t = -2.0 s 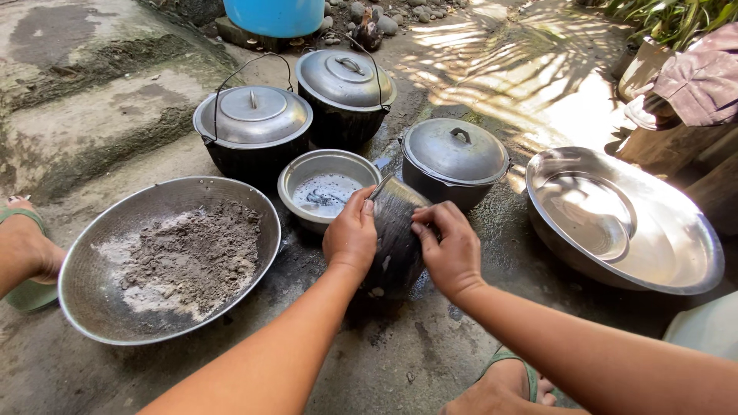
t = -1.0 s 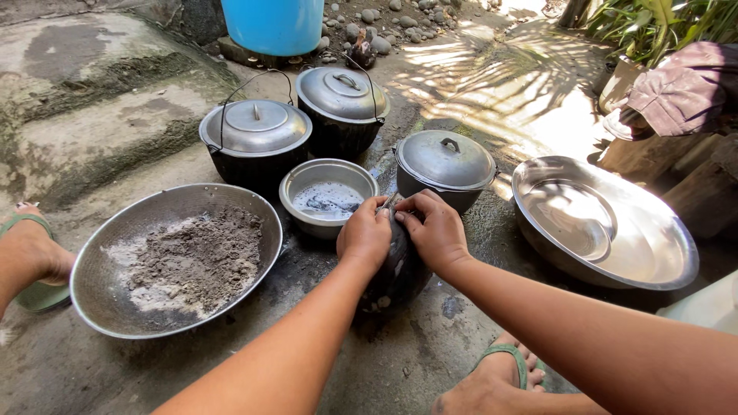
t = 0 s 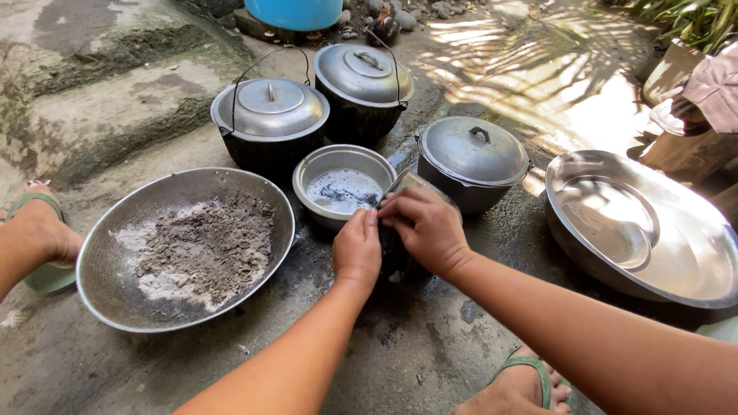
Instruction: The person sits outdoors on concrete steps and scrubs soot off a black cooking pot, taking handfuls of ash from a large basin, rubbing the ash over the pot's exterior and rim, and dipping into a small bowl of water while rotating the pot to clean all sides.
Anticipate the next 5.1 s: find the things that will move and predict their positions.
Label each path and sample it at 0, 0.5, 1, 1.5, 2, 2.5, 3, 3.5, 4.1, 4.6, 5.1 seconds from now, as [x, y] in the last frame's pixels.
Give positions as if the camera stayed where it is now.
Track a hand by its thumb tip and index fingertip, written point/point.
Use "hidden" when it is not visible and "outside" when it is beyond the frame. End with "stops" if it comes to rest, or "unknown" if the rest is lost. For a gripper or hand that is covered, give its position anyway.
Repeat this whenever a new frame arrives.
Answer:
right hand: [386, 217]/[384, 212] [403, 178]/[404, 174] [412, 163]/[414, 161] [399, 191]/[398, 188] [397, 195]/[398, 189] [415, 166]/[415, 164] [398, 199]/[397, 195] [418, 172]/[417, 168] [434, 190]/[431, 188] [421, 217]/[415, 210] [458, 200]/[455, 197]

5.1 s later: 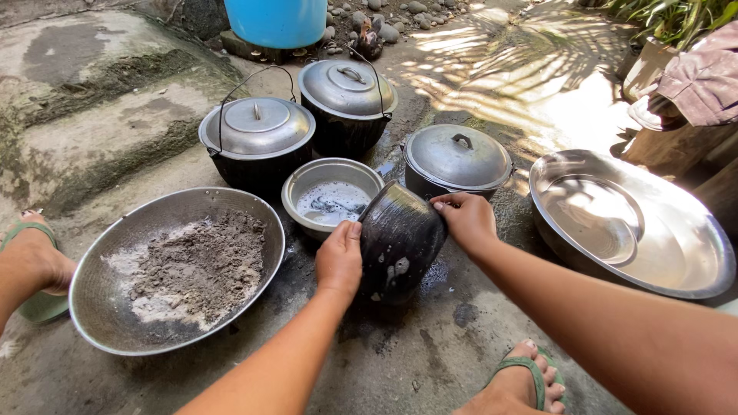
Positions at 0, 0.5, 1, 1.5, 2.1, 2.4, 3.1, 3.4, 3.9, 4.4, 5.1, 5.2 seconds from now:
soot-black lidless cooking pot: [399, 242] [391, 232] [392, 235] [387, 247] [402, 252] [405, 249] [407, 247] [410, 244] [414, 244] [415, 245] [414, 241] [404, 239]
dark scouring pad: [445, 206] hidden hidden hidden hidden [435, 196] [428, 194] [440, 189] [421, 180] [413, 179] [428, 185] [417, 211]
left hand: [358, 220]/[357, 232] [361, 207]/[361, 220] [357, 208]/[358, 216] [388, 199]/[381, 200] [384, 213]/[383, 218] [381, 211]/[379, 215] [384, 210]/[381, 218] [383, 213]/[381, 218] [386, 220]/[382, 216] [389, 225]/[385, 224] [386, 220]/[383, 220] [385, 215]/[381, 219]
right hand: [437, 204]/[435, 202] [402, 236]/[396, 227] [418, 212]/[414, 211] [408, 228]/[404, 219] [415, 208]/[417, 205] [420, 196]/[422, 191] [413, 192]/[428, 178] [424, 193]/[429, 189] [415, 182]/[410, 174] [407, 180]/[405, 172] [417, 188]/[417, 179] [413, 212]/[411, 203]

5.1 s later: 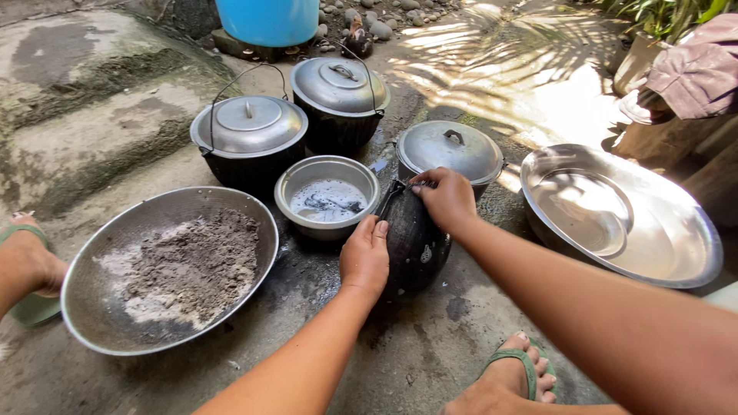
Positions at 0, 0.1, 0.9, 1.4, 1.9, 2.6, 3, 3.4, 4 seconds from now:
soot-black lidless cooking pot: [411, 241] [401, 239] [402, 237] [399, 239] [408, 236] [412, 237] [415, 240] [416, 246] [426, 247]
dark scouring pad: [424, 184] [414, 211] [428, 217] [425, 235] [448, 197] [451, 199] [463, 190] [465, 216] [453, 216]
left hand: [383, 220]/[379, 220] [381, 215]/[378, 220] [379, 214]/[375, 222] [380, 211]/[373, 218] [381, 213]/[376, 218] [387, 215]/[382, 220] [402, 199]/[399, 208] [432, 195]/[433, 199] [441, 227]/[433, 206]
right hand: [413, 188]/[413, 179] [410, 212]/[407, 203] [419, 218]/[418, 210] [423, 235]/[423, 229] [439, 200]/[441, 195] [449, 200]/[450, 197] [462, 172]/[451, 171] [450, 207]/[448, 204] [442, 183]/[439, 191]

